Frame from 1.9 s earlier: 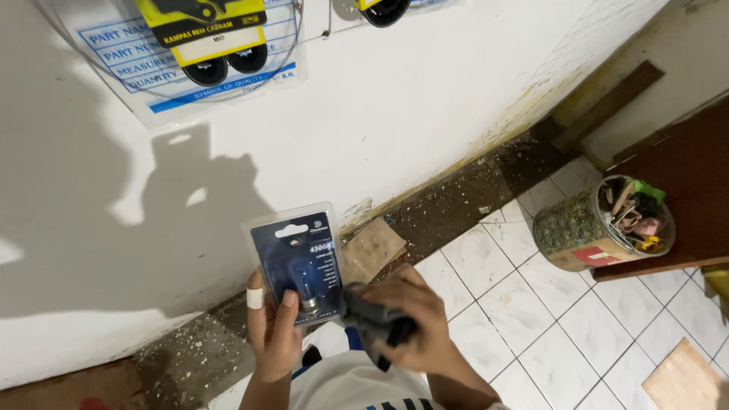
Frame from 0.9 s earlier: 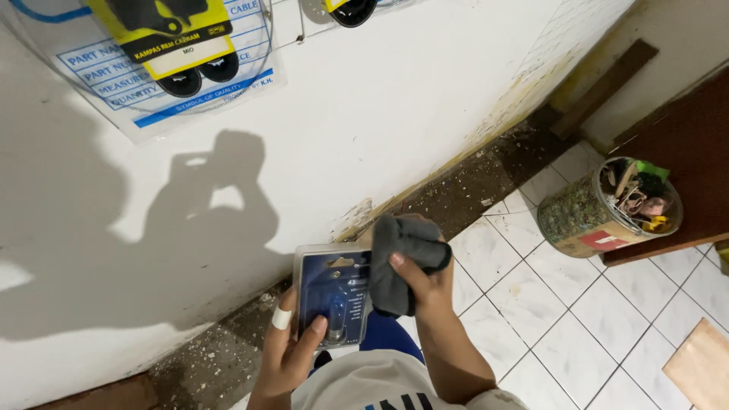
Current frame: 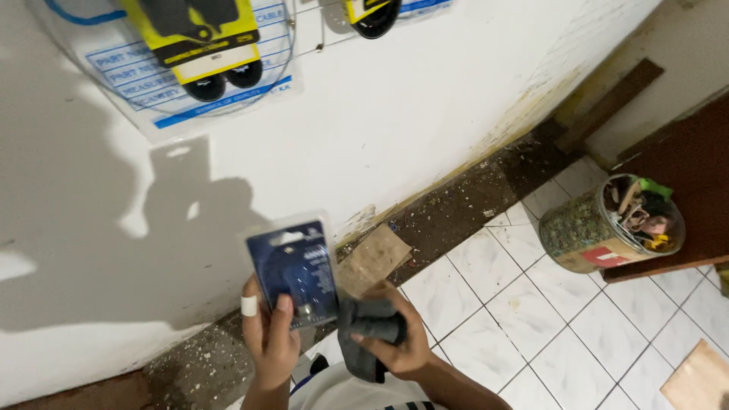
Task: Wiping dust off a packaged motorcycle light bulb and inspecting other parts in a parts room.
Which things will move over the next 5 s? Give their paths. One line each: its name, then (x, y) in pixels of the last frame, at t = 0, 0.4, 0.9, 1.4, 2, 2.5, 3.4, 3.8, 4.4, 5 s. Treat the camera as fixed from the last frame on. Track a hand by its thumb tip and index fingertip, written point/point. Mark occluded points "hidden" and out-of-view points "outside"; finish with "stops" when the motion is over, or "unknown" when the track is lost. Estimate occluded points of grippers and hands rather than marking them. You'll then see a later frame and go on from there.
blue light bulb blister pack: (294, 273) (328, 276) (316, 281) (284, 282) (287, 302) (286, 303) (291, 303) (310, 321) (321, 341) (338, 349)
dark gray cloth: (367, 334) (418, 294) (377, 301) (338, 336) (374, 294) (373, 291) (414, 306) (375, 319) (378, 310) (389, 300)
left hand: (286, 300)/(275, 265) (305, 298)/(289, 255) (249, 326)/(269, 243) (274, 310)/(264, 281) (285, 326)/(266, 297) (285, 325)/(262, 302) (284, 320)/(275, 278) (321, 344)/(323, 319) (331, 364)/(346, 323) (346, 381)/(347, 358)
right hand: (354, 336)/(357, 315) (423, 289)/(397, 264) (377, 300)/(363, 262) (338, 340)/(329, 307) (369, 291)/(381, 256) (366, 290)/(381, 259) (411, 313)/(404, 283) (366, 324)/(368, 292) (365, 312)/(369, 285) (383, 299)/(382, 268)

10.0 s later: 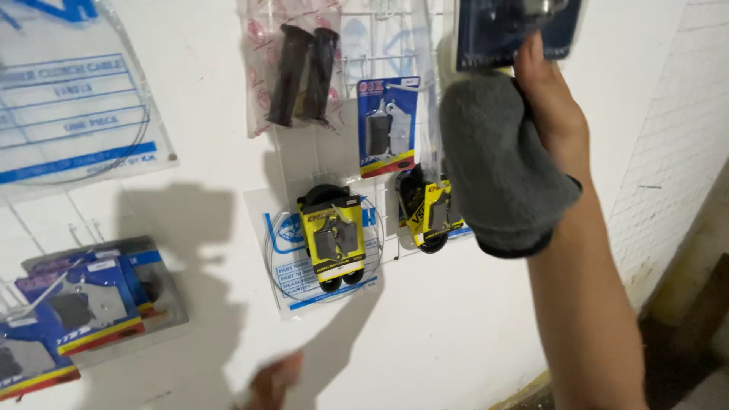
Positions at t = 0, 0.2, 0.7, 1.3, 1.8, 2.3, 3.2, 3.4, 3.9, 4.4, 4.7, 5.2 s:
blue light bulb blister pack: (518, 28) (575, 48) (712, 54) (639, 57) (395, 24) (357, 4) (285, 27) (291, 54) hidden hidden hidden hidden
dark gray cloth: (501, 165) (558, 209) (664, 264) (604, 268) (422, 182) (373, 138) (291, 118) (304, 174) outside outside outside (451, 409)
plastic bag of black handlebar grips: (296, 66) (296, 66) (279, 58) (297, 32) (72, 66) (80, 180) (97, 274) (157, 278) (391, 364) outside outside outside
left hand: (242, 361)/(286, 341) (286, 218)/(308, 211) (258, 102)/(276, 104) (247, 83)/(281, 75) (65, 141)/(103, 87) (73, 253)/(102, 217) (75, 337)/(101, 292) (128, 337)/(149, 305) outside outside outside outside
right hand: (538, 49)/(484, 43) (586, 95)/(526, 81) (703, 143)/(671, 106) (644, 148)/(609, 136) (412, 80)/(390, 99) (366, 35)/(366, 98) (298, 63)/(281, 88) (300, 119)/(282, 135) outside/(424, 407) outside outside outside/(460, 390)

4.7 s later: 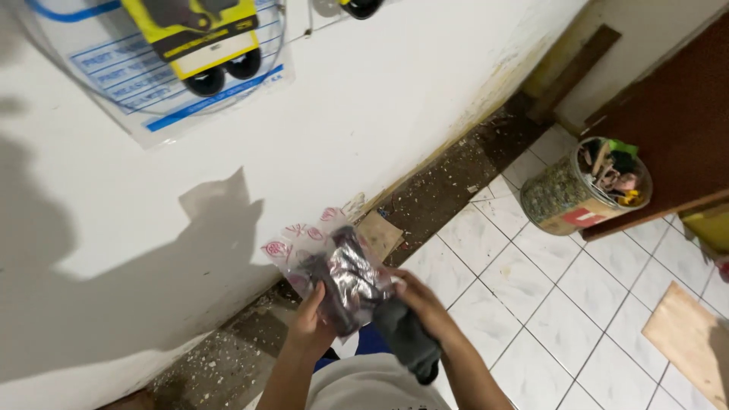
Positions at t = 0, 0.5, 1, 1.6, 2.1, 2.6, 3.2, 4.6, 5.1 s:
dark gray cloth: (407, 338) (368, 250) (376, 252) (368, 291) (384, 268) (417, 230) (427, 247) (392, 250) (376, 299)
plastic bag of black handlebar grips: (333, 273) (334, 246) (342, 249) (319, 239) (332, 241) (360, 271) (365, 275) (366, 291) (324, 236)
left hand: (323, 284)/(343, 265) (338, 279)/(343, 260) (331, 282)/(339, 258) (298, 256)/(320, 240) (319, 252)/(332, 239) (339, 268)/(354, 283) (356, 277)/(354, 288) (362, 292)/(358, 287) (320, 257)/(337, 253)
right hand: (398, 284)/(382, 271) (351, 260)/(378, 228) (368, 263)/(378, 228) (378, 311)/(366, 275) (398, 284)/(390, 252) (416, 235)/(419, 220) (418, 257)/(418, 232) (398, 260)/(381, 236) (387, 300)/(372, 277)

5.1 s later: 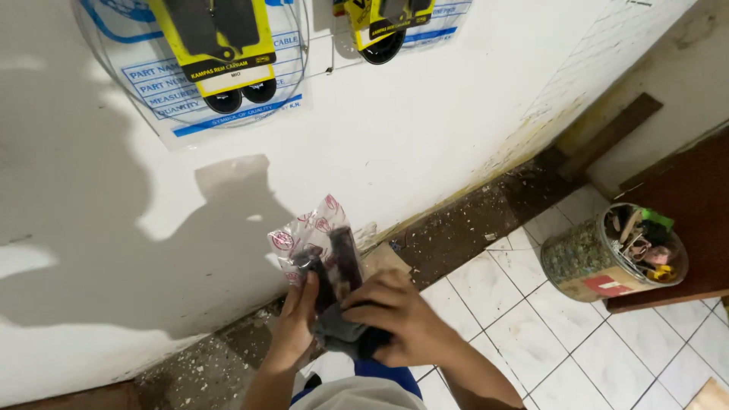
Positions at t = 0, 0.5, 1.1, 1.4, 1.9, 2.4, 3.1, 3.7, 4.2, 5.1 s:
dark gray cloth: (351, 331) (347, 315) (355, 271) (357, 290) (394, 265) (394, 289) (359, 353) (368, 361) (386, 354) (384, 347)
plastic bag of black handlebar grips: (319, 260) (309, 261) (318, 261) (308, 260) (301, 282) (302, 276) (290, 279) (302, 287) (316, 292) (327, 263)
left hand: (309, 280)/(329, 279) (308, 289)/(318, 281) (318, 293)/(325, 287) (315, 298)/(314, 277) (284, 297)/(302, 283) (278, 283)/(293, 293) (293, 285)/(292, 280) (315, 299)/(311, 287) (331, 313)/(329, 290) (344, 321)/(338, 292)
right hand: (362, 335)/(350, 308) (369, 335)/(350, 296) (358, 299)/(345, 268) (362, 306)/(352, 275) (397, 262)/(402, 240) (405, 277)/(397, 268) (334, 328)/(334, 316) (350, 328)/(357, 312) (360, 324)/(354, 308) (375, 310)/(359, 289)

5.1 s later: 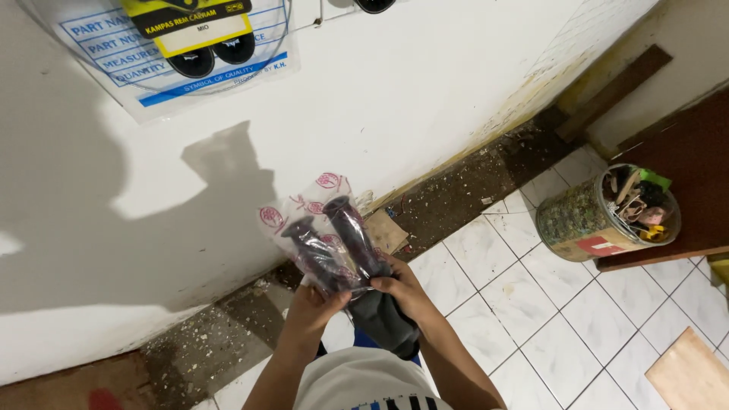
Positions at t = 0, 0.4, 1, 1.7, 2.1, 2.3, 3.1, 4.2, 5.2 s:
dark gray cloth: (385, 322) (379, 327) (360, 326) (355, 332) (365, 305) (383, 291) (409, 306) (420, 296) (382, 317)
plastic bag of black handlebar grips: (326, 239) (348, 236) (356, 238) (350, 249) (349, 260) (326, 252) (333, 275) (347, 270) (325, 281)
left hand: (345, 297)/(337, 268) (317, 282)/(318, 279) (318, 289)/(301, 254) (292, 274)/(299, 287) (291, 278)/(293, 268) (268, 260)/(276, 250) (278, 255)/(284, 253) (304, 257)/(309, 250) (315, 297)/(314, 287)
right hand: (376, 286)/(359, 264) (360, 296)/(351, 272) (346, 292)/(330, 270) (342, 304)/(327, 278) (355, 281)/(328, 249) (380, 279)/(362, 227) (373, 293)/(360, 263) (404, 249)/(398, 266) (348, 300)/(340, 288)

